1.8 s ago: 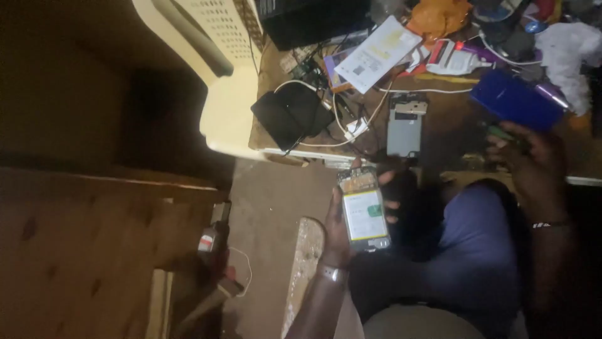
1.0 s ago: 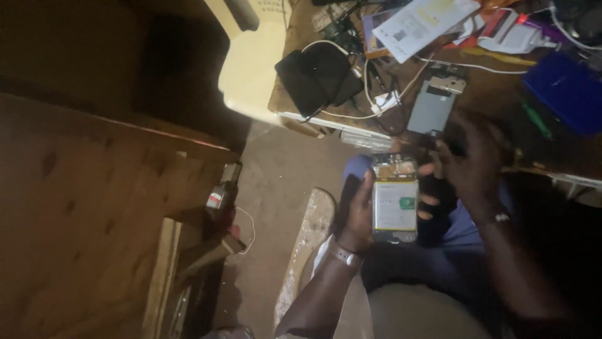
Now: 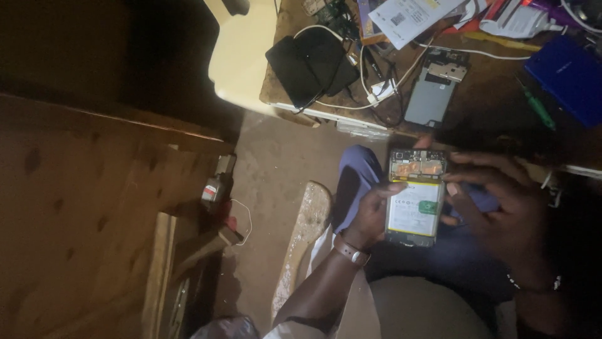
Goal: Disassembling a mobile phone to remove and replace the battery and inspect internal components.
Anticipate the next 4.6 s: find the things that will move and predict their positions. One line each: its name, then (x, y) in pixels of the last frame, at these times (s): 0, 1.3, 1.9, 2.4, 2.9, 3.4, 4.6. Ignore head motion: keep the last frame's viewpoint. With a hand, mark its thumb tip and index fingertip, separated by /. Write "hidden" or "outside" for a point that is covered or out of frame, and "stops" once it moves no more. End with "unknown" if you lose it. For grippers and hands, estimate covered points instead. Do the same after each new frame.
left hand: (395, 199)/(407, 190) (385, 188)/(393, 184) (391, 194)/(396, 187) (377, 206)/(404, 203) (393, 199)/(396, 186) (390, 170)/(415, 173) (379, 196)/(400, 187)
right hand: (452, 185)/(451, 178) (443, 186)/(438, 181) (443, 189)/(440, 187) (445, 195)/(444, 191) (447, 191)/(445, 188) (450, 188)/(449, 182) (433, 234)/(440, 197)

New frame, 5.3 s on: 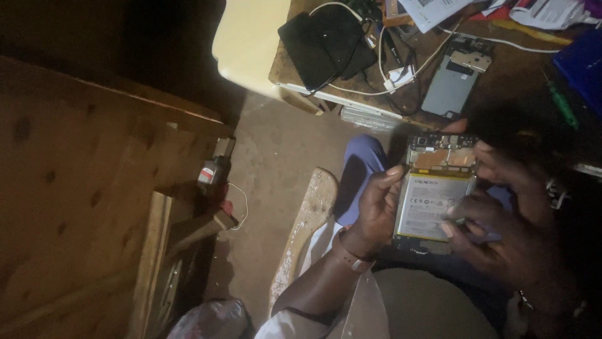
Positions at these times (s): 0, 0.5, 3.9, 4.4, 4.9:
opened smartphone body: (435, 194) (433, 184) (450, 192) (446, 193) (445, 190)
white phone battery with yellow edges: (434, 206) (430, 197) hidden (445, 218) (442, 209)
left hand: (396, 172)/(416, 185) (394, 158)/(426, 158) (405, 162)/(446, 167) (408, 163)/(458, 137) (408, 163)/(458, 148)
right hand: (448, 221)/(461, 210) (458, 197)/(481, 192) unknown

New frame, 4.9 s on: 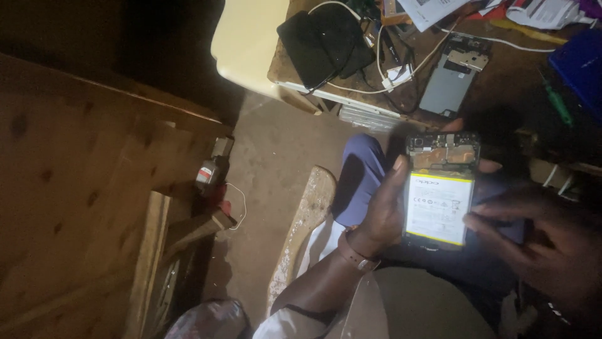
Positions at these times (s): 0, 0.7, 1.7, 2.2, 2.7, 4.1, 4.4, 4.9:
opened smartphone body: (441, 190) (434, 188) (438, 191) (422, 195) (418, 216) (507, 161) (525, 149) (526, 118)
white phone battery with yellow edges: (438, 209) (433, 201) (437, 203) (422, 206) (418, 231) (504, 168) (522, 155) (525, 125)
white packet with yellow logo: (431, 9) (431, 9) (431, 9) (431, 9) (431, 9) (431, 9) outside outside
left hand: (404, 163)/(454, 149) (425, 195)/(430, 178) (431, 189)/(440, 161) (429, 179)/(441, 167) (431, 210)/(450, 193) (461, 52)/(444, 21) (478, 10)/outside (485, 5)/outside
right hand: (471, 226)/(484, 209) (451, 222)/(482, 179) (450, 202)/(436, 180) (440, 205)/(429, 200) (442, 201)/(426, 206) (538, 148)/(518, 156) (546, 132)/(532, 146) (540, 99)/(540, 93)

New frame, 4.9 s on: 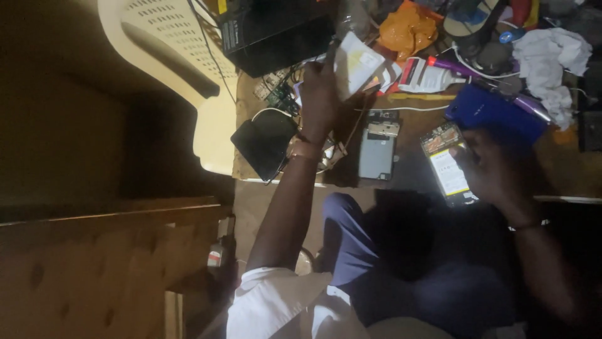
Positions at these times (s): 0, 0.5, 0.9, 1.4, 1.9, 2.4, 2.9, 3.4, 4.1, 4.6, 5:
opened smartphone body: (451, 165) (458, 156) (435, 151) stops
white phone battery with yellow edges: (451, 171) (457, 161) (436, 159) stops
white packet with yellow logo: (356, 66) (333, 151) (392, 216) (400, 261) (385, 258) (400, 283) (414, 301) (414, 303) (414, 318) stops
left hand: (374, 93)/(336, 48) (341, 186)/(300, 135) (380, 257)/(352, 199) (382, 266)/(380, 237) (379, 250)/(385, 251) (398, 289)/(397, 297) (415, 308)/(425, 303) (414, 306)/(421, 305) (410, 323)/(419, 320) (408, 328)/(418, 323) (413, 329)/(419, 331)
right hand: (452, 150)/(454, 142) (461, 142)/(464, 133) (442, 155)/(452, 146) (415, 246)/(415, 213) (401, 248)/(397, 241) (424, 283)/(416, 279) (446, 300)/(439, 295) (448, 293)/(433, 283) (447, 312)/(433, 306) (446, 316)/(429, 308) (443, 321)/(435, 312)

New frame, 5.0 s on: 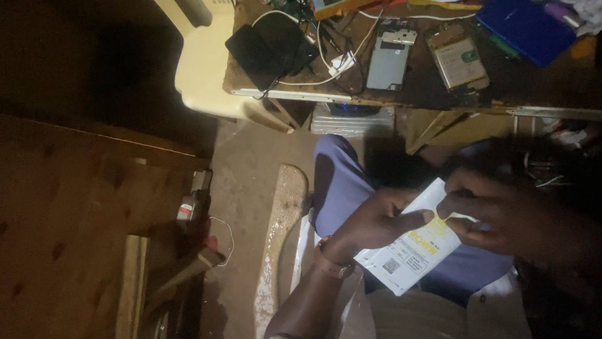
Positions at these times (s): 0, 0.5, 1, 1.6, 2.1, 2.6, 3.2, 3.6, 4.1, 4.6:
white packet with yellow logo: (416, 237) (420, 242) (420, 240) (419, 242) (425, 242) (427, 237) (438, 224) (436, 216) (430, 205) (433, 209)
left hand: (431, 214)/(435, 220) (434, 221)/(439, 227) (431, 219)/(438, 223) (435, 220)/(438, 224) (432, 223)/(440, 224) (429, 221)/(446, 214) (433, 257)/(436, 191) (429, 240)/(428, 186) (429, 222)/(425, 181) (426, 231)/(427, 188)
right hand: (454, 224)/(447, 215) (459, 225)/(462, 226) (482, 217)/(473, 190) (461, 233)/(453, 226) (490, 214)/(481, 217) (509, 205)/(508, 216) (525, 228)/(513, 231) (485, 207)/(500, 194) (458, 215)/(455, 200) (453, 218)/(440, 218)

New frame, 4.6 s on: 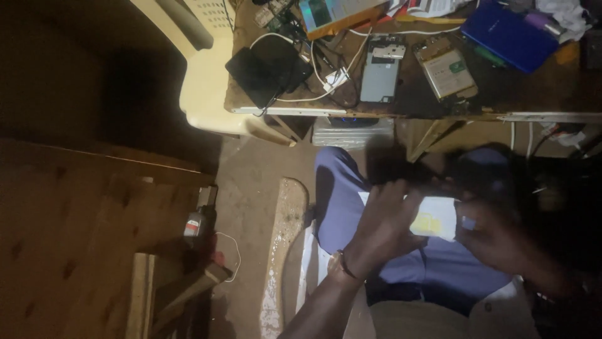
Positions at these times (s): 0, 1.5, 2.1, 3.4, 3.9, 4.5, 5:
opened smartphone body: (446, 70) (446, 70) (446, 70) (528, 40) (532, 39) (529, 45) (428, 199)
white phone battery with yellow edges: (449, 73) (449, 73) (449, 73) (532, 48) (534, 47) (533, 51) (439, 199)
white packet with yellow logo: (430, 217) (411, 178) (402, 188) (425, 79) stops
black screen panel with gold Crown logo: hidden (429, 210) (404, 196) (432, 88) (435, 83) stops
left hand: (423, 239)/(421, 196) (406, 185)/(414, 166) (399, 182)/(398, 158) (441, 64)/(421, 33) (445, 57)/(430, 20) (479, 74)/(438, 37) (359, 161)/(413, 173)
right hand: (449, 224)/(437, 225) (440, 185)/(427, 163) (448, 116)/(476, 71) (508, 77)/(574, 29) (512, 72)/(573, 27) (512, 82)/(576, 26) (449, 227)/(439, 174)

